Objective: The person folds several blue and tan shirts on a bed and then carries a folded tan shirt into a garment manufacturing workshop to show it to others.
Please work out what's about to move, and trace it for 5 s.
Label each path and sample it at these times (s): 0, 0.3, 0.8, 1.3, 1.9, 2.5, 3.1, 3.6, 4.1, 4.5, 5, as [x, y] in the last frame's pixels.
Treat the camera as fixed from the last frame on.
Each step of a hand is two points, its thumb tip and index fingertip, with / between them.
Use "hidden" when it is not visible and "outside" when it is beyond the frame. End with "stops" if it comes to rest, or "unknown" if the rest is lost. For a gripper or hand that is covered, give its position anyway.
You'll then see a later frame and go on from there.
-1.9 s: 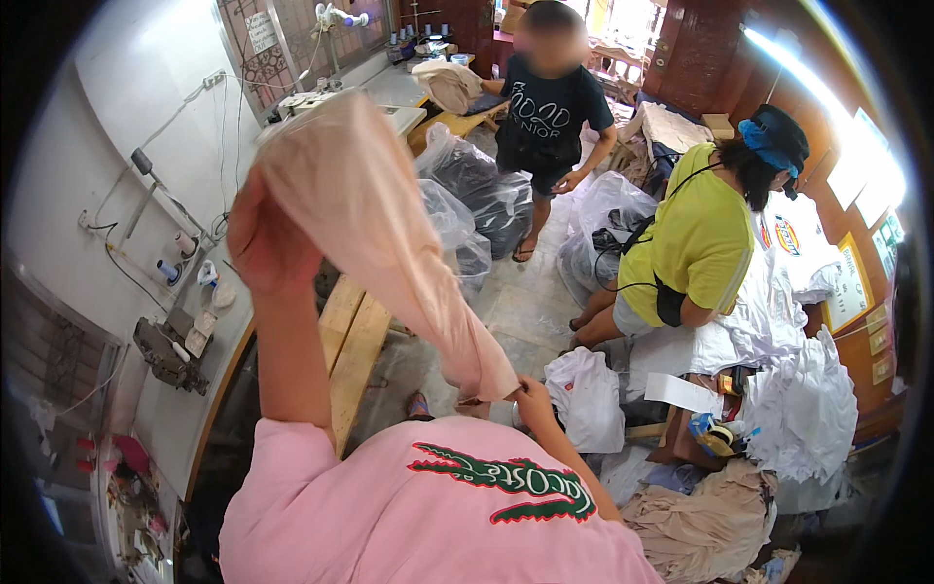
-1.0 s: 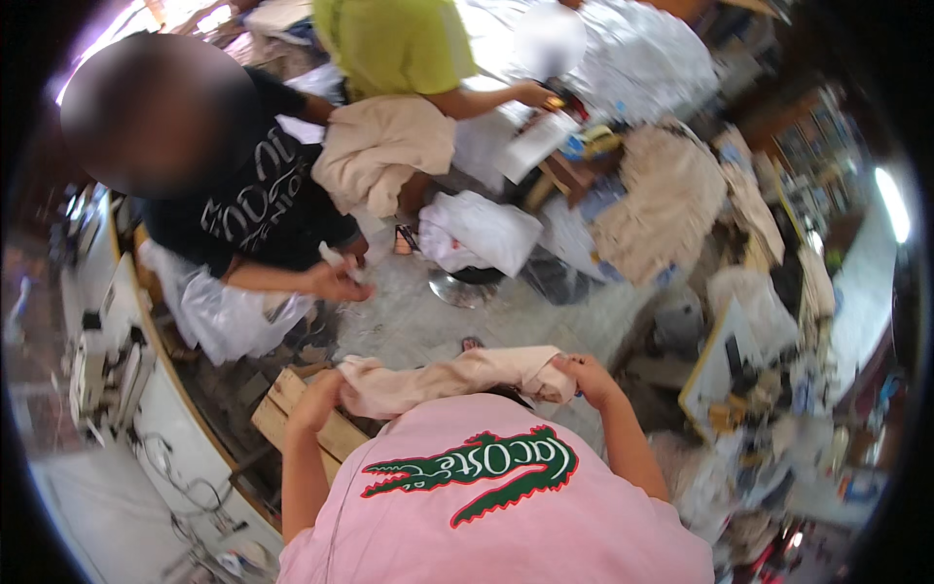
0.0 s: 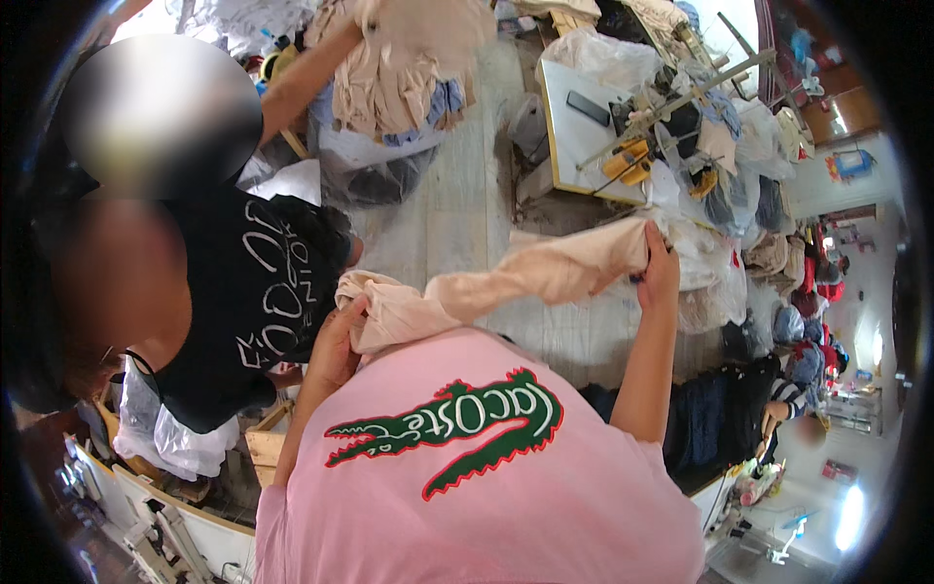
tan shirt: [496, 285] [534, 285] [546, 300] [603, 223] [564, 88] outside outside outside outside outside outside
bundle of tan fabric: [420, 32] [420, 32] [577, 140] [544, 163] [455, 43] [417, 22] outside outside outside outside outside
left hand: [365, 304]/[378, 292] [435, 266]/[403, 245] [537, 147]/[552, 152] [522, 181]/[531, 188] [447, 67]/[444, 63] [416, 55]/[417, 55] outside outside outside outside outside
right hand: [650, 224]/[640, 227] [628, 268]/[604, 265] [578, 305]/[550, 302] [616, 213]/[594, 220] [598, 77]/[582, 77] outside outside outside outside outside outside

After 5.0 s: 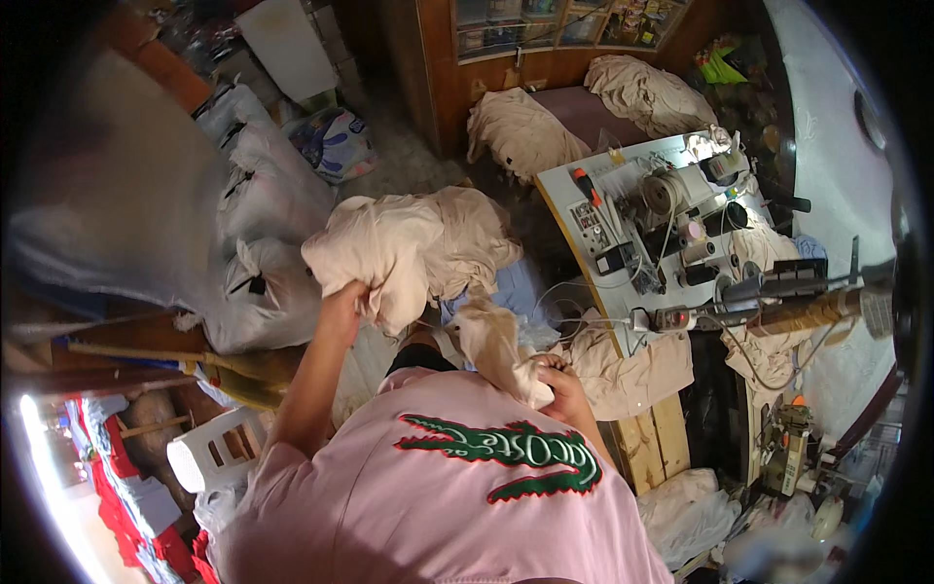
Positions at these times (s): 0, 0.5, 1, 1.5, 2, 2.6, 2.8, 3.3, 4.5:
tan shirt: [499, 350] [494, 288] [458, 259] [549, 299] [625, 356] [572, 499] [548, 569] outside outside
bundle of tan fabric: [376, 255] [454, 126] [528, 103] [527, 135] [527, 135] [527, 135] [527, 135] hidden hidden
left hand: [363, 287]/[370, 277] [442, 139]/[446, 142] [501, 143]/[503, 137] [562, 289]/[573, 297] [787, 404]/[774, 402] [616, 344]/[651, 331] [658, 420]/[677, 386] [665, 579]/[702, 546] unknown
right hand: [538, 371]/[529, 365] [520, 311]/[507, 309] [490, 303]/[481, 308] [619, 309]/[613, 307] [585, 438]/[627, 446] outside unknown

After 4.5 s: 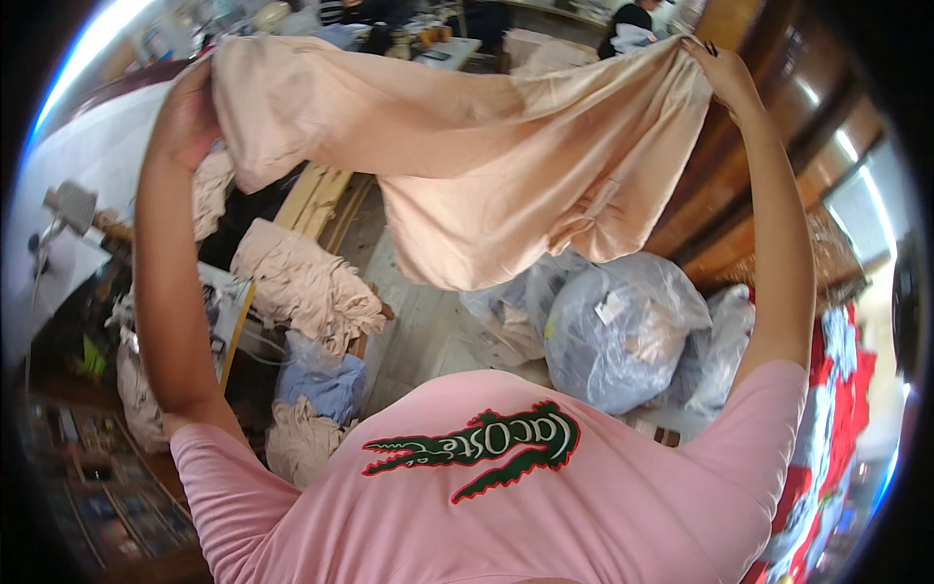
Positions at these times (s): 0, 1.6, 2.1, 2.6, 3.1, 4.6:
tan shirt: [504, 161] [766, 393] [780, 437] [804, 460] [814, 456] [794, 443]
left hand: [212, 57]/[240, 49] [871, 278]/[868, 272] [770, 426]/[771, 419] [844, 372]/[839, 362] [879, 360]/[876, 362] [819, 438]/[812, 439]
right hand: [684, 43]/[694, 58] [850, 391]/[841, 401] [874, 404]/[869, 403] [856, 500]/[847, 508] [829, 505]/[825, 508] [824, 455]/[815, 455]

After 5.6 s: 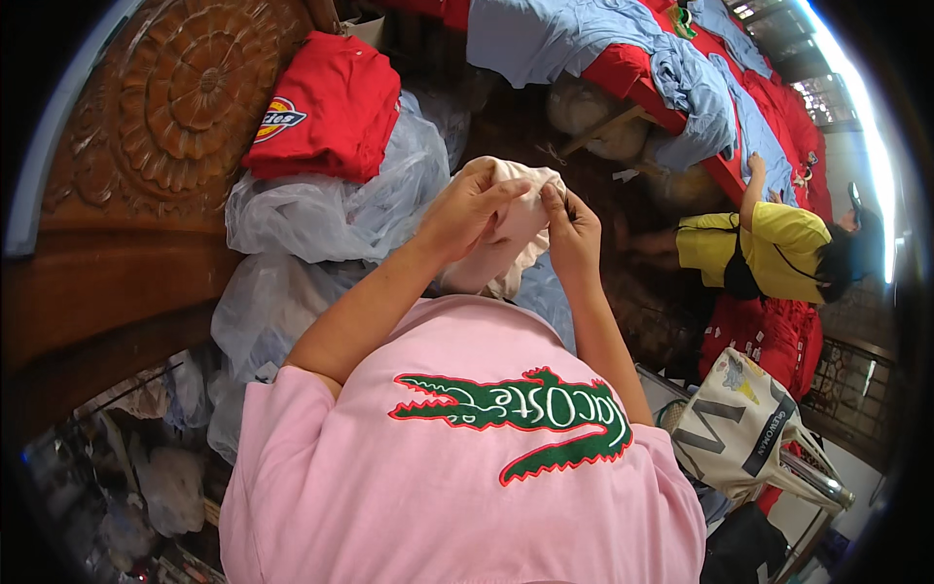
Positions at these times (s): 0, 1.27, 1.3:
left hand: [515, 176]/[526, 179] [483, 121]/[504, 137] [481, 120]/[503, 136]

